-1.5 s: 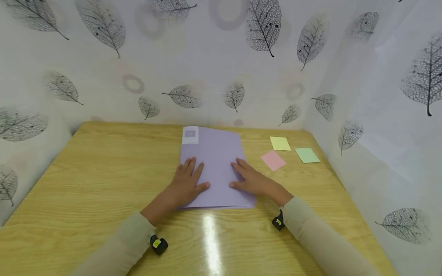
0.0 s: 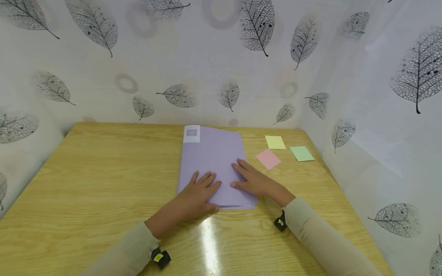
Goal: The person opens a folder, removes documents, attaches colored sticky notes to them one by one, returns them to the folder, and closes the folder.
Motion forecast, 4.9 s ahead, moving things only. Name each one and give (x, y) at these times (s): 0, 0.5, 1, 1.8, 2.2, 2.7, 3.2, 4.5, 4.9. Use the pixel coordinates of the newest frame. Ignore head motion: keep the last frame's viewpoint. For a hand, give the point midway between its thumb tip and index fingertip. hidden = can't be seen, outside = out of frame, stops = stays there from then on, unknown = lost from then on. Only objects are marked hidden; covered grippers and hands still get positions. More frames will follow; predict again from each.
purple folder: (215, 165) (216, 164) (214, 156) (178, 168) (173, 163) (166, 161) (167, 164) (169, 164) (170, 171)
left hand: (220, 196) (219, 193) (209, 184) (169, 178) (160, 181) (133, 179) (110, 187) (151, 180) (172, 174)
right hand: (232, 172) (249, 156) (234, 171) (233, 175) stops

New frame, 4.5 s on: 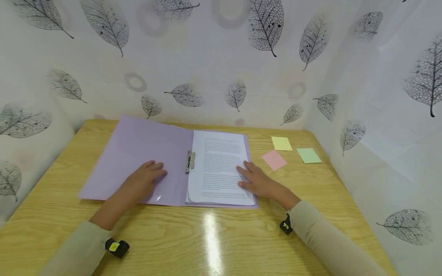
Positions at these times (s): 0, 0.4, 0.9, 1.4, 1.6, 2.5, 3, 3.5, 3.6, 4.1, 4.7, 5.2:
left hand: (158, 177) (178, 172) (187, 170) (187, 170) (188, 169) (188, 145) (189, 141) (191, 144) (190, 144) (188, 142) (168, 163) (134, 191)

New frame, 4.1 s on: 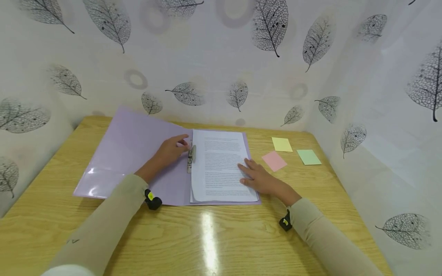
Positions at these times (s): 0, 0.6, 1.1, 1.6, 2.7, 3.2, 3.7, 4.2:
purple folder: (176, 168) (176, 168) (176, 168) (176, 168) (171, 162) (156, 161) (120, 156) (88, 149)
left hand: (189, 141) (168, 162) (133, 190) (129, 189) (140, 180) (118, 177) (71, 169) (23, 158)

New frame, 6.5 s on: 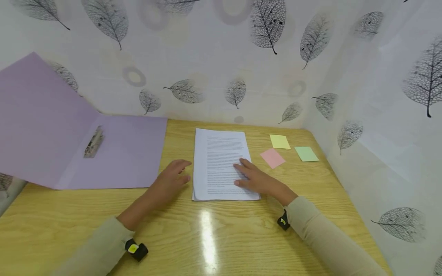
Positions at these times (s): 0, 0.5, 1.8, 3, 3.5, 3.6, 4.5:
left hand: (190, 170) (197, 177) (194, 184) stops
right hand: (236, 173) (241, 168) (273, 162) (272, 159) (275, 158) stops

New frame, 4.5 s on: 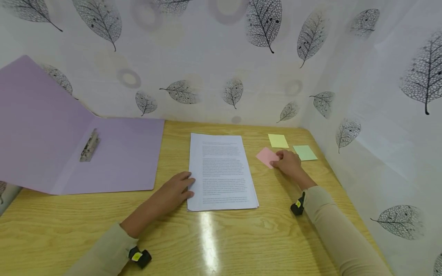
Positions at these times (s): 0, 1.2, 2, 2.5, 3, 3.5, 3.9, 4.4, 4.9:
pink sticky note pad: (268, 157) (269, 158) (232, 167) (218, 171) (214, 169) (213, 171) (215, 169) (213, 166) (215, 170)
left hand: (193, 187) (193, 187) (209, 167) (215, 176) (212, 173) (208, 165) (209, 167) (209, 169) (208, 165)
right hand: (274, 158) (276, 156) (238, 159) (224, 163) (220, 170) (223, 170) (220, 170) stops

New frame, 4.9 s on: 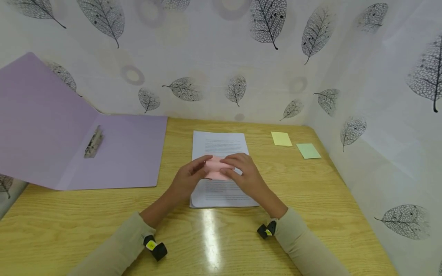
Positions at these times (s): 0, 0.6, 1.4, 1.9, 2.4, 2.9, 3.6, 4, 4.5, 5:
pink sticky note pad: (218, 168) (216, 169) (218, 177) (216, 179) (215, 178) (211, 172) (169, 183) (141, 204) (135, 212) (135, 215)
single pink sticky note: hidden hidden hidden hidden (226, 165) (231, 159) (248, 154) (251, 159) (248, 161) (247, 161)
left hand: (211, 162) (211, 164) (211, 164) (210, 165) (209, 165) (205, 161) (159, 173) (133, 191) (124, 199) (128, 194)
right hand: (220, 168) (218, 171) (222, 165) (222, 169) (227, 164) (236, 157) (252, 153) (256, 157) (253, 160) (252, 159)

